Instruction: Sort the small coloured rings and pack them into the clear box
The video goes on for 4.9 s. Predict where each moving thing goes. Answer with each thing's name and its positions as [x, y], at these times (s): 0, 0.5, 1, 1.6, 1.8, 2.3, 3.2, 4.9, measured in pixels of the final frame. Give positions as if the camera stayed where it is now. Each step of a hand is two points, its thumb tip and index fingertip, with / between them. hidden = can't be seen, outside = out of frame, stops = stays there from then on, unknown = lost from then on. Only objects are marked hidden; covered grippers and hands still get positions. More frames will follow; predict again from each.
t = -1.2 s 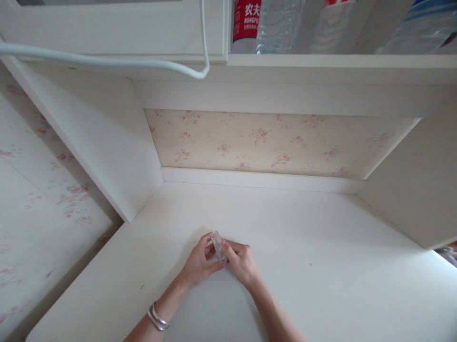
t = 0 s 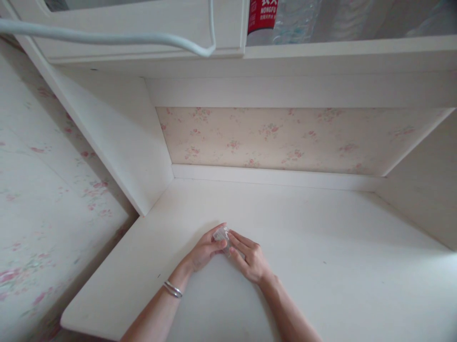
small clear plastic box: [221, 236] [221, 237] [211, 204] [224, 214] [230, 218] [233, 226] [238, 236] [313, 223]
bunch of small coloured rings: hidden [222, 240] [217, 225] [211, 210] [210, 207] stops
left hand: [226, 241]/[228, 225] [221, 235]/[222, 222] [218, 202]/[210, 197] unknown
right hand: [233, 251]/[226, 234] [247, 231]/[240, 223] [260, 223]/[250, 220] [255, 225]/[253, 216] [244, 232]/[246, 217] [235, 238]/[236, 221] [244, 226]/[241, 222] [324, 216]/[326, 217]

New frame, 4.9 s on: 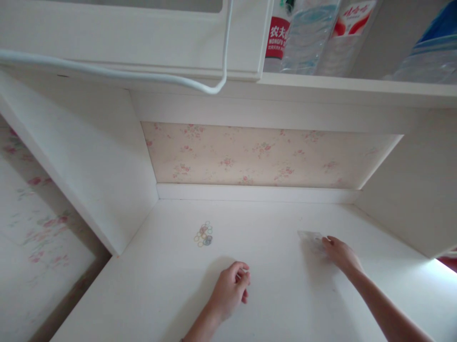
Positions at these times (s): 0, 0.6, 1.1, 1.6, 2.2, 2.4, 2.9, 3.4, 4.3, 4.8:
bunch of small coloured rings: [204, 235] [204, 235] [210, 238] [215, 242] [222, 253] [222, 253] [237, 256] [254, 255] [245, 254] [247, 251]
left hand: [250, 272]/[252, 271] [243, 273]/[248, 279] [219, 233]/[214, 222] [221, 236]/[218, 238] [217, 237]/[217, 241] [210, 244]/[211, 241] [244, 264]/[237, 244] [260, 260]/[255, 246] [247, 260]/[246, 247] [243, 256]/[245, 256]
right hand: [326, 237]/[326, 237] [247, 258]/[243, 257] [250, 256]/[242, 259] [249, 259]/[241, 260] [253, 258]/[244, 260] [253, 257]/[244, 258] [278, 246]/[268, 246] [284, 244]/[274, 244] [256, 256]/[250, 254] [262, 250]/[255, 246]

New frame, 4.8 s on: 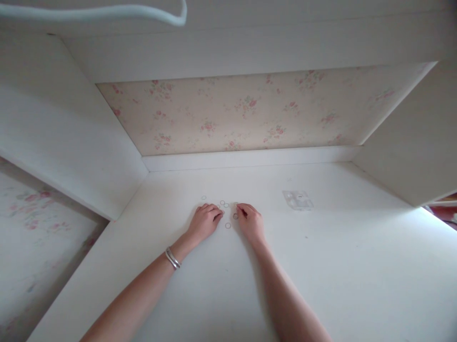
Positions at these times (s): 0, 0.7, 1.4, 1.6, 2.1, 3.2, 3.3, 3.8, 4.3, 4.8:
small clear plastic box: [298, 200] [298, 200] [298, 200] [298, 200] [298, 200] [292, 203] [294, 202] [282, 217] [251, 233] [294, 214]
left hand: [221, 215]/[224, 215] [223, 213]/[227, 209] [208, 208]/[214, 204] [209, 214]/[214, 209] [218, 221]/[221, 211] [207, 227]/[212, 216] [203, 237]/[208, 227] [213, 254]/[215, 239] [244, 259]/[238, 229] [233, 254]/[238, 246]
right hand: [239, 209]/[234, 206] [235, 213]/[233, 205] [239, 215]/[236, 213] [241, 211]/[237, 210] [243, 208]/[239, 207] [283, 204]/[292, 194] [288, 205]/[299, 195] [278, 221]/[283, 208] [259, 245]/[265, 229] [290, 223]/[299, 211]

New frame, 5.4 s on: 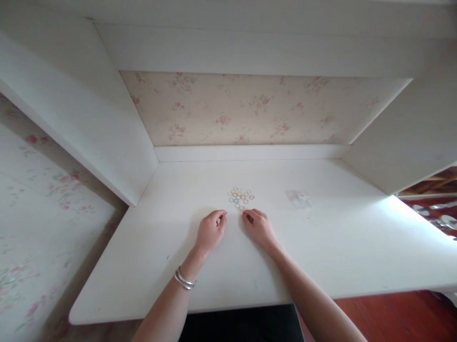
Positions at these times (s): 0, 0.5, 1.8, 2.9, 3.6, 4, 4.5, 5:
small teal ring: hidden hidden hidden hidden [243, 204] [243, 204] [239, 211] [233, 223]
left hand: [225, 216]/[228, 213] [226, 217]/[230, 215] [236, 218]/[239, 222] [230, 215]/[231, 217] stops
right hand: [246, 214]/[242, 214] [244, 216]/[241, 212] [258, 208]/[253, 208] [243, 205]/[240, 205] [236, 226]/[233, 228] [244, 210]/[241, 204] [241, 213]/[237, 215] [239, 217]/[236, 220]

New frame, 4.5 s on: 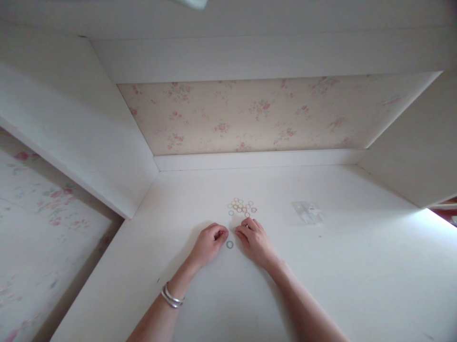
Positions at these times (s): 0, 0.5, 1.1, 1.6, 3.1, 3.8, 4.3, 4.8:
small teal ring: [237, 229] [230, 244] hidden hidden hidden hidden hidden hidden
small light blue ring: [231, 213] [231, 213] [233, 213] [234, 235] hidden hidden hidden hidden
left hand: [228, 233]/[230, 235] [225, 231]/[228, 233] [232, 218]/[233, 214] [231, 235]/[232, 239] [230, 245]/[231, 246] [226, 244]/[230, 246] [225, 240]/[229, 241] [220, 228]/[222, 230]
right hand: [239, 232]/[235, 233] [237, 237]/[233, 240] [265, 209]/[260, 210] [260, 210]/[255, 211] [255, 210]/[251, 212] [254, 211]/[250, 212] [248, 218]/[245, 217] [248, 219]/[244, 221]

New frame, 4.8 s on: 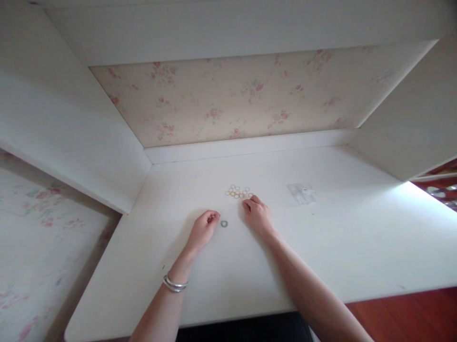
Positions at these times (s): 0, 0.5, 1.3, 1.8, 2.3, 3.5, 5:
small pink ring: [243, 201] [237, 220] [235, 222] [235, 222] [235, 222] [235, 222] [221, 226]
left hand: [218, 215]/[220, 217] [217, 218]/[220, 219] [219, 217]/[221, 217] [236, 200]/[237, 199] [237, 202]/[237, 201] [224, 229]/[227, 227] [208, 217]/[210, 216]
right hand: [246, 204]/[242, 207] [240, 229]/[236, 228] [253, 212]/[251, 211] [252, 213]/[248, 213] [253, 213]/[247, 214] [240, 227]/[236, 229] [254, 203]/[252, 203]

